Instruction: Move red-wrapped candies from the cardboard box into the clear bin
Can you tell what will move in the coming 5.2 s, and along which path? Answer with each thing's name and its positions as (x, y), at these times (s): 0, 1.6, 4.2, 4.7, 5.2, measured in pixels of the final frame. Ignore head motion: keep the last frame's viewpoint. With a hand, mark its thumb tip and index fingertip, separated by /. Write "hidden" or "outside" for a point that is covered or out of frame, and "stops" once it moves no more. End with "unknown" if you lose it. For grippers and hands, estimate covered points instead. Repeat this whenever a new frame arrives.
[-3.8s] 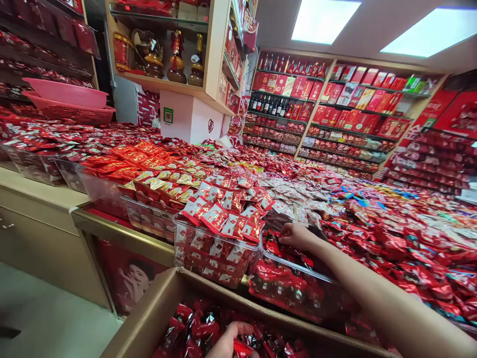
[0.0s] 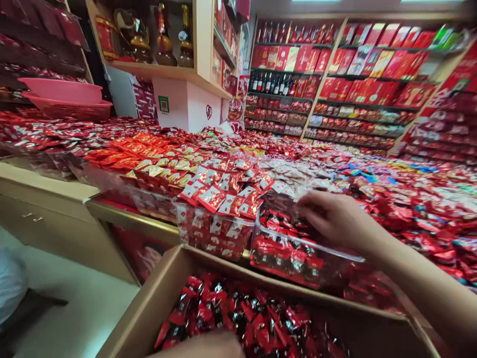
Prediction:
left hand: (260, 343)/(254, 348) (268, 326)/(262, 321) unknown
right hand: (304, 215)/(298, 215) (300, 208)/(296, 208) (307, 255)/(307, 247) (291, 223)/(297, 229) outside

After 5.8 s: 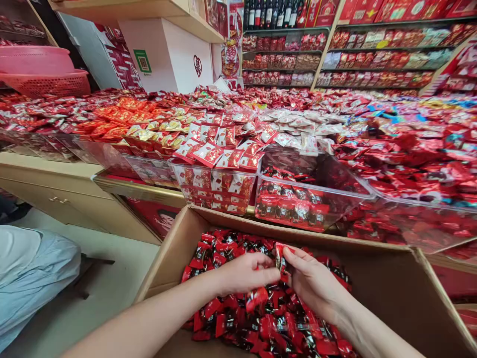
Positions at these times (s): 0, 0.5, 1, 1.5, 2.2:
red and black wrapped candy: (280, 259) (284, 272) (318, 167) hidden hidden
red and black wrapped candy: (257, 298) (243, 294) (252, 270) hidden hidden
left hand: (278, 274)/(273, 279) (276, 283)/(270, 304) (259, 254)/(264, 263) (262, 260)/(262, 265) (267, 262)/(263, 264)
right hand: (285, 251)/(279, 248) (293, 269)/(286, 258) (330, 167)/(328, 162) (259, 180)/(263, 179) (264, 176)/(268, 175)

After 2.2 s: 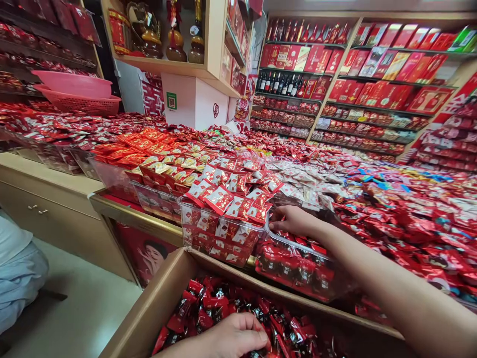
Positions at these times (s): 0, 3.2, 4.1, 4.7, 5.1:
red and black wrapped candy: hidden hidden (271, 333) (271, 347) (270, 352)
left hand: (273, 342)/(265, 342) outside outside/(275, 326) (279, 349)/(294, 331) outside/(292, 332)

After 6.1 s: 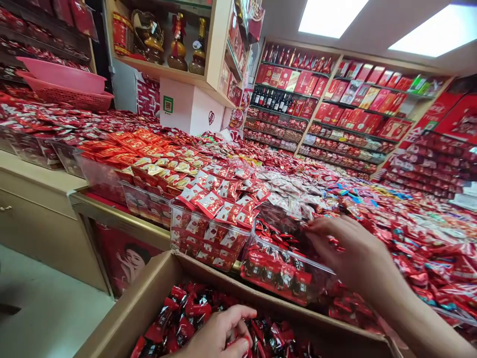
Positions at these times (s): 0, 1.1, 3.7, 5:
right hand: (312, 240)/(310, 238) (296, 229)/(293, 235) (281, 215)/(277, 218) outside/(267, 355)

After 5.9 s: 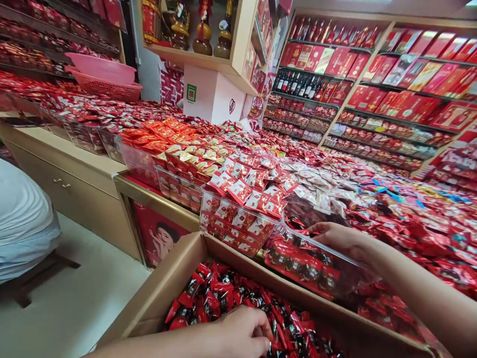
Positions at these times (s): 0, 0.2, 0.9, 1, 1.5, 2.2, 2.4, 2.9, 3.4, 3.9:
red and black wrapped candy: hidden hidden hidden hidden hidden hidden (289, 327) (289, 323) (287, 317) (290, 319)
left hand: (262, 346)/(269, 344) (265, 357)/(273, 356) outside outside outside (283, 327)/(278, 332) (285, 319)/(279, 324) (288, 320)/(280, 320) (290, 328)/(284, 317) (285, 325)/(280, 296)
right hand: (309, 241)/(308, 233) (311, 248)/(307, 237) (307, 244)/(312, 241) (302, 240)/(309, 238) (311, 248)/(314, 245) (281, 340)/(279, 308) (278, 340)/(274, 333) (290, 332)/(278, 318) (295, 322)/(284, 319) (295, 328)/(295, 326)

